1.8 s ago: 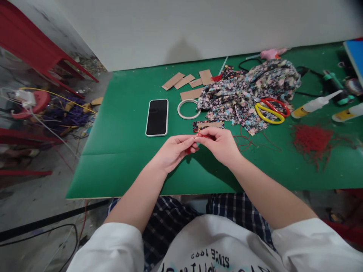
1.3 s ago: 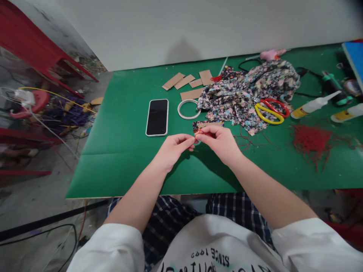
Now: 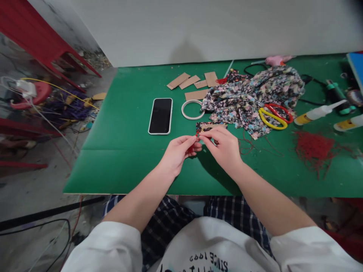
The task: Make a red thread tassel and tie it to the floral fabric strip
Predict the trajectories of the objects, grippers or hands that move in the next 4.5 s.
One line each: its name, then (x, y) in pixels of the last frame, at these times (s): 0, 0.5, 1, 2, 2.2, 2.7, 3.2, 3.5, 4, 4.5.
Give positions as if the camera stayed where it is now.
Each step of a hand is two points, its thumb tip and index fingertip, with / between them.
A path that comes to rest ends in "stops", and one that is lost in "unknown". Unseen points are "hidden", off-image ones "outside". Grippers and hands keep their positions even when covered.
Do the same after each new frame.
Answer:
small red thread tassel: (196, 142) (194, 143) (199, 145) (199, 141) (200, 141) (204, 149) (205, 149) (204, 148) (198, 149) (194, 140)
left hand: (198, 136)/(199, 141) (196, 136)/(198, 139) (201, 140)/(202, 144) (198, 144)/(199, 143) (197, 146)/(198, 143) (198, 151)/(202, 150) (199, 151)/(202, 150) (201, 152)/(202, 149) (204, 151)/(202, 153) (199, 142)/(197, 143)
right hand: (204, 136)/(200, 135) (205, 138)/(195, 131) (206, 137)/(203, 136) (208, 139)/(200, 134) (206, 139)/(202, 139) (209, 140)/(202, 146) (209, 141)/(208, 144) (207, 140)/(206, 144) (200, 144)/(202, 150) (202, 140)/(198, 132)

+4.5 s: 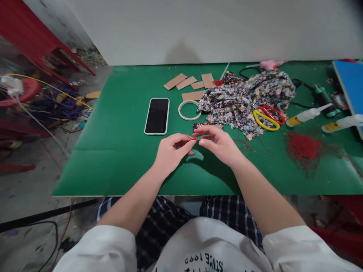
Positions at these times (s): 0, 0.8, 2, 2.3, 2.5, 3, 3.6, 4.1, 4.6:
left hand: (196, 142)/(194, 143) (195, 147)/(195, 149) (191, 135)/(188, 135) (192, 137)/(190, 138) (189, 135)/(188, 137) (197, 142)/(194, 143) (199, 145)/(198, 146) stops
right hand: (199, 140)/(195, 132) (195, 142)/(195, 144) (196, 142)/(195, 142) (192, 145)/(193, 147) (195, 147)/(193, 147) (201, 141)/(195, 134) (200, 141)/(197, 142) (201, 140)/(198, 142) (204, 136)/(199, 135)

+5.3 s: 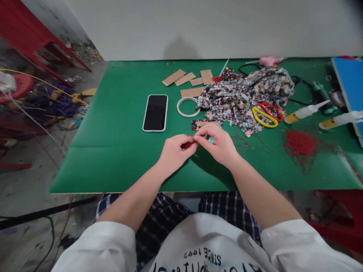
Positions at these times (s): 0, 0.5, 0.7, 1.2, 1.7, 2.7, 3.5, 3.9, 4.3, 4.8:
small red thread tassel: (190, 143) (189, 132) (190, 132) (190, 142) (197, 145) (197, 142) (190, 133) stops
left hand: (196, 144)/(196, 148) (189, 133)/(189, 135) (190, 132)/(189, 135) (193, 143)/(194, 146) (199, 148)/(199, 151) (195, 143)/(196, 147) (189, 133)/(189, 135) (190, 133)/(190, 135) (188, 131)/(189, 132) (191, 134)/(191, 134)
right hand: (196, 138)/(196, 141) (196, 137)/(200, 139) (190, 143)/(190, 142) (199, 139)/(196, 140) (197, 139)/(197, 144) (194, 142)/(193, 146) (191, 139)/(190, 141) (188, 142)/(189, 143) (195, 139)/(191, 139) (192, 144)/(188, 143)

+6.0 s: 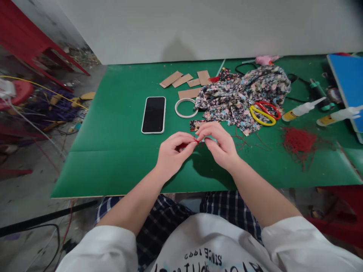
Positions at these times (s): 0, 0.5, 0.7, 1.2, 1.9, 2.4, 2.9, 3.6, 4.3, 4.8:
small red thread tassel: (195, 140) (191, 137) (189, 134) (187, 134) (192, 140) (196, 142) (196, 143) (194, 140) (193, 139) (190, 136)
left hand: (195, 143)/(197, 146) (191, 137)/(191, 139) (188, 134)/(187, 135) (186, 134)/(185, 134) (192, 142)/(194, 143) (196, 147)/(198, 148) (197, 148)/(198, 149) (193, 145)/(195, 146) (192, 143)/(195, 144) (189, 139)/(190, 141)
right hand: (207, 139)/(199, 144) (205, 134)/(206, 137) (186, 148)/(189, 146) (187, 150)/(190, 154) (200, 139)/(194, 139) (197, 139)/(195, 139) (199, 140)/(196, 140) (197, 136)/(195, 138) (196, 135)/(195, 137) (198, 136)/(196, 135)

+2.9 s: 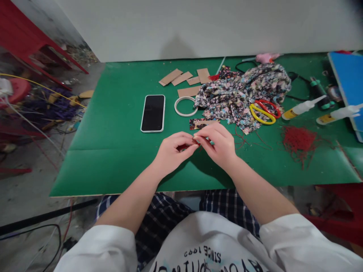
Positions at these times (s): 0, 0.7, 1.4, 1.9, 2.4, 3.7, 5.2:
small red thread tassel: (196, 141) (193, 138) (192, 137) (189, 134) (189, 133) (188, 132) (189, 139)
left hand: (197, 146)/(197, 147) (192, 143)/(194, 145) (192, 142)/(194, 143) (188, 138)/(189, 139) (187, 135)/(187, 137) (188, 134)/(186, 136) (190, 139)/(192, 142)
right hand: (198, 138)/(195, 139) (196, 134)/(194, 136) (196, 133)/(194, 136) (197, 134)/(196, 134) (188, 142)/(186, 137) (191, 138)/(190, 139) (199, 139)/(192, 139)

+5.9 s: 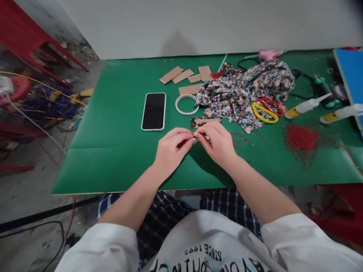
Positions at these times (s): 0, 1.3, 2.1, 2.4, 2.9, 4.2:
small red thread tassel: (194, 137) (183, 134) (194, 132) (194, 133) (190, 132) (193, 136)
left hand: (195, 140)/(196, 139) (183, 129)/(183, 130) (192, 137)/(191, 137) (192, 137)/(191, 138) (187, 136)/(188, 133) (193, 140)/(196, 138)

